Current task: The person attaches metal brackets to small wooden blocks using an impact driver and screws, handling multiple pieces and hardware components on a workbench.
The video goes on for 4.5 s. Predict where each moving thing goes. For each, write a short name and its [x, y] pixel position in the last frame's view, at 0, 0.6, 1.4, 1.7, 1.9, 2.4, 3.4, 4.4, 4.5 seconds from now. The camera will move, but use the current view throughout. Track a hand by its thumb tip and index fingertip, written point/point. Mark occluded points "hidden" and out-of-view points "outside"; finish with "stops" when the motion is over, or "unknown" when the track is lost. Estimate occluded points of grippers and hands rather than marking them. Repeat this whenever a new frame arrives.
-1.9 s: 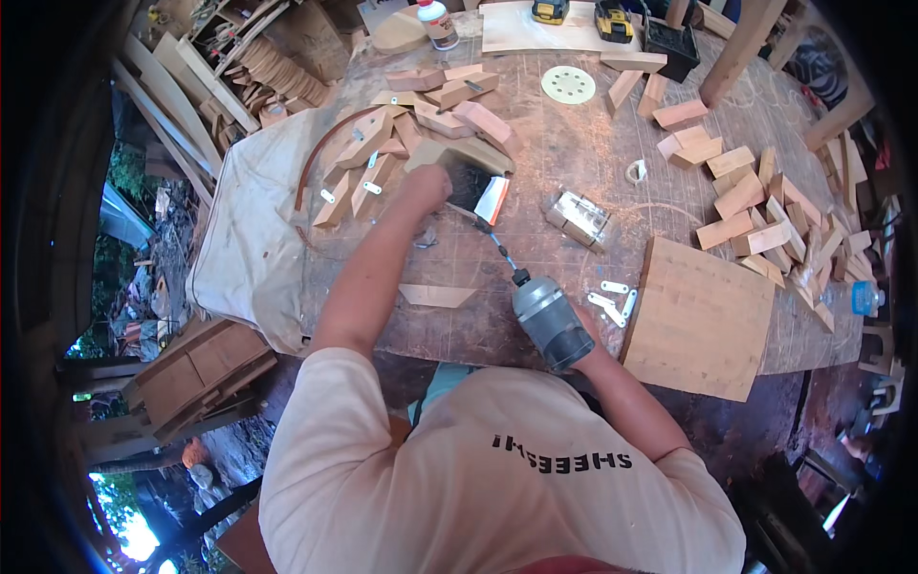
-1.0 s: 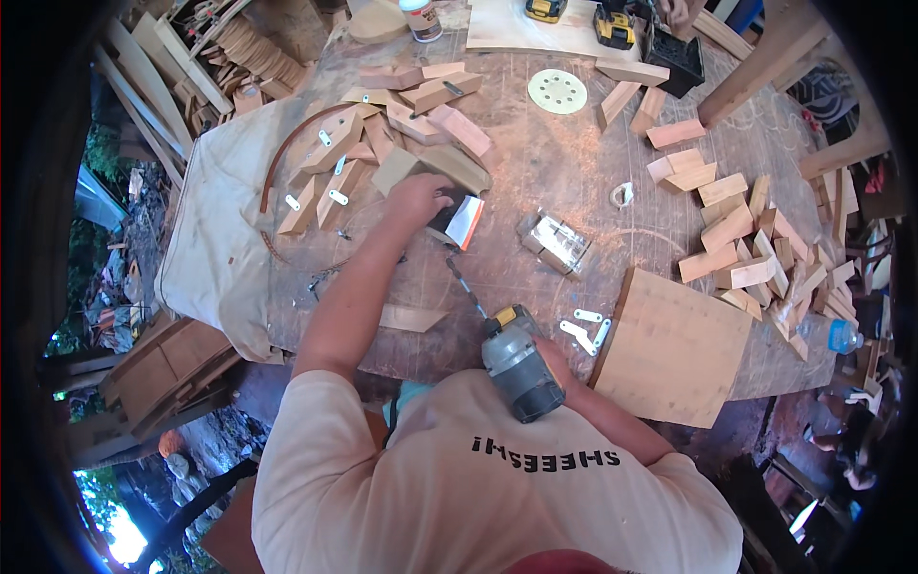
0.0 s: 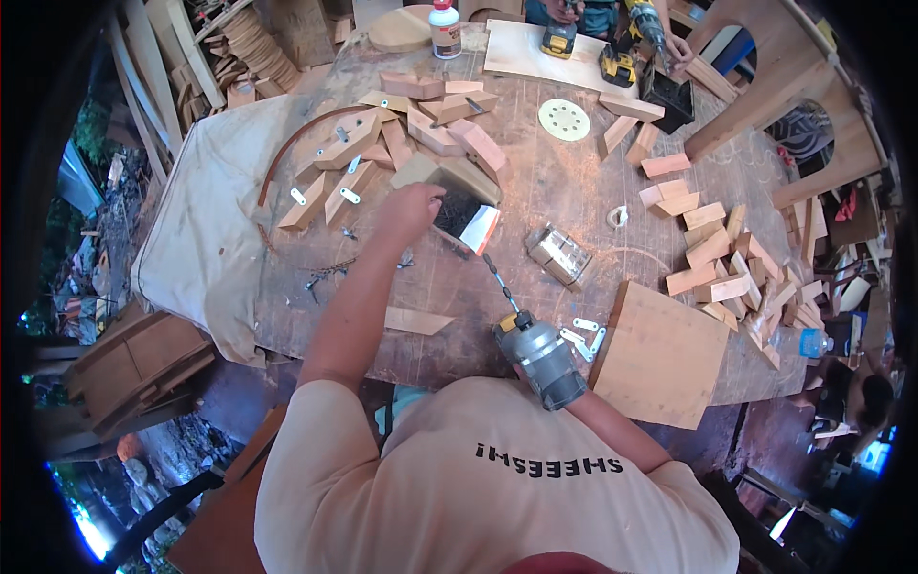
grey and yellow impact driver: [542, 359] [545, 354] [537, 344] stops
flat metal bracket: hidden hidden hidden hidden [418, 181] [436, 228] [452, 269] [396, 327] [395, 333]
left hand: [436, 198]/[438, 191] [447, 204]/[448, 201] [443, 200]/[440, 194] [444, 193]/[438, 188] [442, 186]/[435, 184] [466, 229]/[459, 224] [467, 235]/[467, 220] [407, 311]/[415, 299] [404, 319]/[410, 307]
right hand: [522, 347]/[511, 327] [525, 342]/[517, 320] [512, 350]/[508, 320] [535, 327]/[516, 310] [530, 332]/[517, 307] [510, 350]/[519, 313] [510, 351]/[520, 312] [511, 349]/[514, 321] [512, 348]/[514, 320]

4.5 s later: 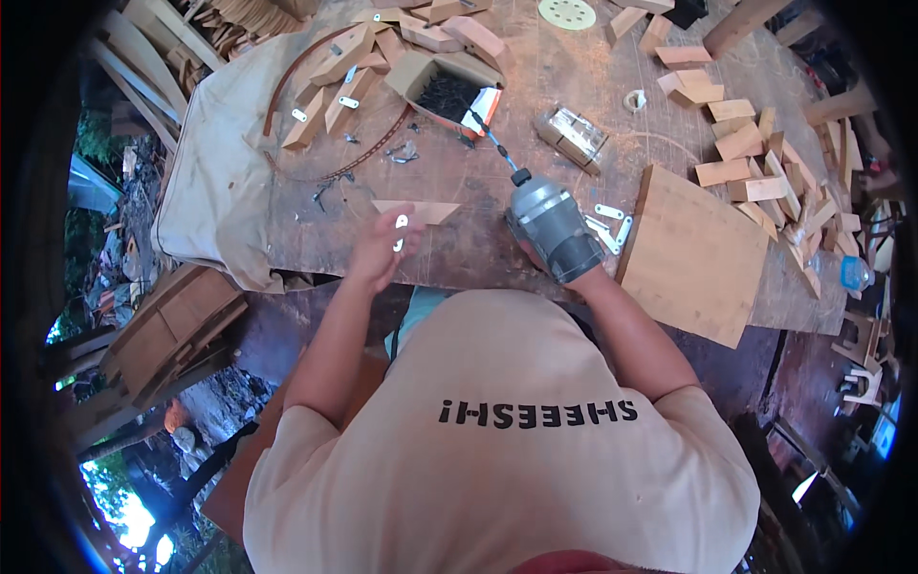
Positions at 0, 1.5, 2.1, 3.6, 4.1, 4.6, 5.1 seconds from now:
mitred wooden block: [423, 212] [423, 212] [423, 212] [416, 220] [416, 214] [399, 233] [399, 233]
flat metal bracket: [400, 232] [391, 219] [407, 222] [412, 222] [411, 216] [401, 217] hidden
black screw: [470, 112] [497, 103] [506, 100] [501, 100] [501, 100] [495, 101] [447, 134]
left hand: [408, 216]/[415, 205] [400, 219]/[406, 216] [421, 215]/[420, 207] [425, 215]/[420, 225] [424, 213]/[422, 222] [368, 182]/[364, 170] [416, 168]/[395, 128]
right hand: [526, 241]/[525, 208] [551, 226]/[573, 210] [561, 240]/[595, 235] [420, 234]/[436, 217] [432, 254]/[440, 217] [567, 254]/[589, 228] [545, 244]/[540, 214]

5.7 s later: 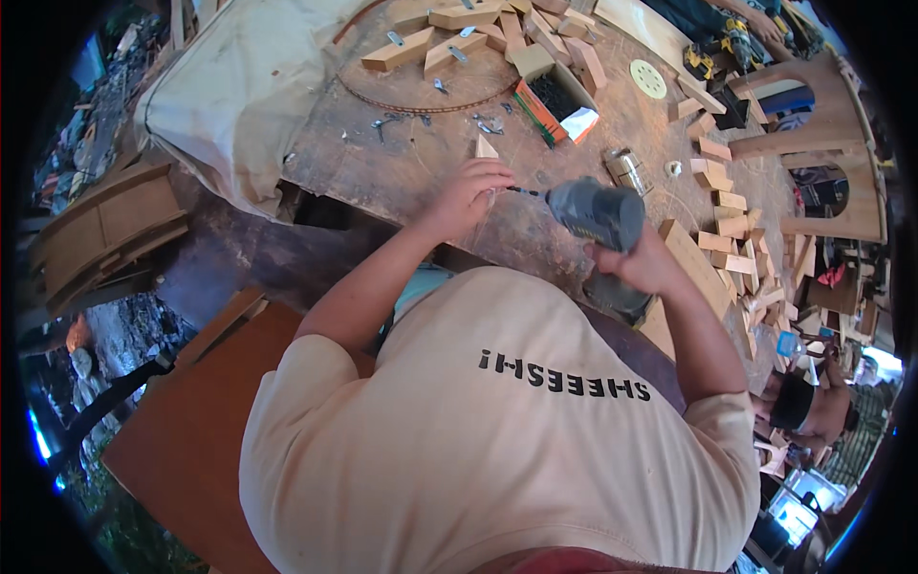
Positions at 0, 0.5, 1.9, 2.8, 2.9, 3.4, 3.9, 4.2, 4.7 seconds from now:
grey and yellow impact driver: [602, 230] [542, 162] [529, 153] [535, 156] [536, 156] [522, 161] [517, 166] [511, 163] [506, 156]
mitred wooden block: [485, 161] [479, 182] stops
black screw: [509, 188] [480, 177] [479, 176] [483, 178] [484, 178] [476, 177] [472, 174] hidden hidden
left hand: [486, 188]/[509, 181] [466, 185]/[498, 171] [467, 184]/[496, 170] [479, 168]/[474, 177] [479, 169]/[473, 180] [482, 174]/[474, 187] [482, 174]/[473, 187] [483, 174]/[473, 188] [485, 184]/[475, 192]
right hand: [589, 250]/[590, 213] [552, 190]/[563, 175] [549, 182]/[556, 166] [570, 183]/[556, 157] [573, 183]/[560, 159] [563, 185]/[558, 170] [565, 188]/[551, 169] [560, 185]/[547, 163] [554, 186]/[542, 166]

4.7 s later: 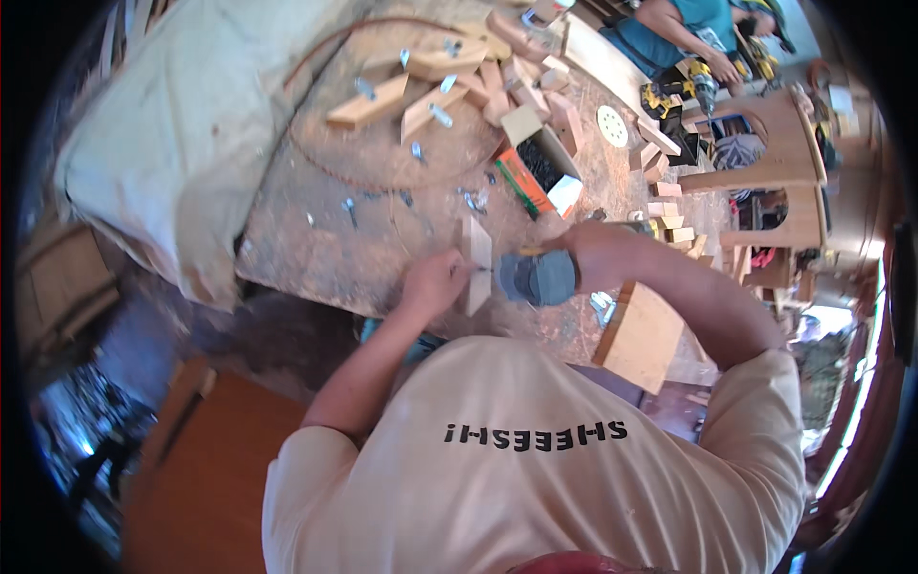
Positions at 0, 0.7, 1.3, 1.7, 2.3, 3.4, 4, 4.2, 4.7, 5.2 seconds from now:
grey and yellow impact driver: [539, 276] [579, 317] [567, 344] [545, 361] [566, 325] [554, 326] stops
mitred wooden block: [475, 264] [441, 151] outside outside stops
flat metal bracket: [475, 268] [473, 122] outside hidden hidden hidden hidden hidden hidden outside
mitred wooden block: hidden hidden hidden hidden hidden [729, 251] [419, 269] [421, 282] [441, 259] [424, 276]
flat metal bracket: hidden hidden hidden hidden hidden hidden [587, 291] [586, 285] [582, 259] [531, 82]
left hand: [471, 263]/[458, 269] [429, 148]/[427, 154] [419, 3]/[422, 7] [395, 19]/[397, 13] [508, 275]/[513, 267] [657, 320]/[638, 251] [435, 295]/[394, 250] [424, 303]/[392, 266] [444, 274]/[443, 241] [535, 77]/[547, 56]
right hand: [565, 283]/[548, 258] [553, 313]/[565, 305] [540, 337]/[557, 323] [526, 346]/[531, 338] [522, 329]/[544, 299] [696, 269]/[719, 245] [594, 294]/[596, 283] [596, 285]/[596, 280] [632, 276]/[634, 278] [593, 131]/[621, 110]

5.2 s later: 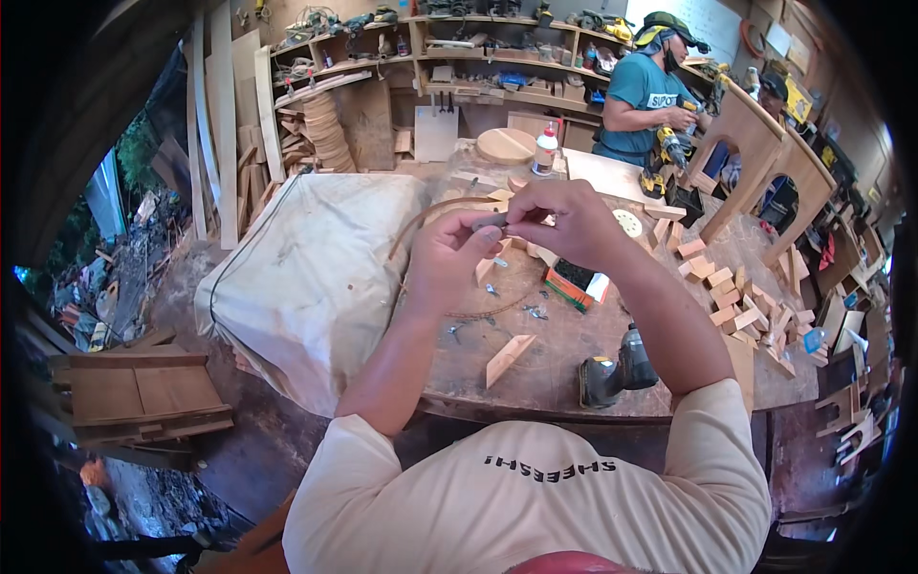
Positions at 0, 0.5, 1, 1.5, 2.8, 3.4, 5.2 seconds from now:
flat metal bracket: [491, 224] [455, 228] [479, 258] [469, 281] [422, 293] [431, 301] [437, 298]
left hand: [489, 222]/[497, 211] [449, 235]/[446, 208] [465, 255]/[478, 240] [472, 291]/[464, 265] [420, 304]/[413, 278] [434, 309]/[423, 286] [440, 303]/[429, 289]
right hand: [515, 230]/[518, 218] [480, 229]/[483, 214] [495, 281]/[500, 267] [494, 292]/[493, 279] [456, 301]/[450, 291] [460, 308]/[455, 296] [463, 310]/[458, 297]

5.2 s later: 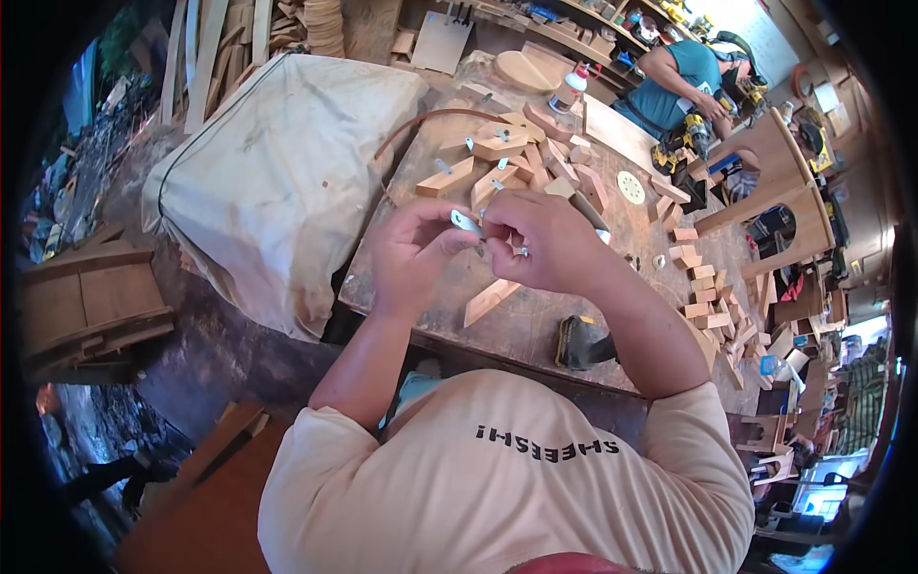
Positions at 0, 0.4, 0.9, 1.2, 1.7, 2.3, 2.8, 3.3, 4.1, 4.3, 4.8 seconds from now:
flat metal bracket: [466, 222] [482, 213] [513, 232] [524, 232] [508, 239] [449, 272] [468, 297] [483, 305] [487, 311] [487, 309] [495, 290]
left hand: [470, 231]/[458, 209] [479, 222]/[482, 206] [514, 246]/[519, 224] [519, 246]/[526, 224] [499, 243]/[508, 231] [444, 271]/[447, 272] [468, 293]/[470, 296] [484, 311]/[485, 302] [474, 315]/[483, 294] [474, 316]/[483, 296] [498, 290]/[504, 282]
right hand: [497, 246]/[496, 228] [508, 237]/[513, 234] [527, 244]/[528, 252] [535, 239]/[534, 250] [534, 219]/[534, 231] [488, 209]/[486, 211] [555, 267]/[549, 263] [493, 309]/[490, 307] [493, 313]/[488, 324] [491, 311]/[488, 324] [499, 291]/[488, 304]

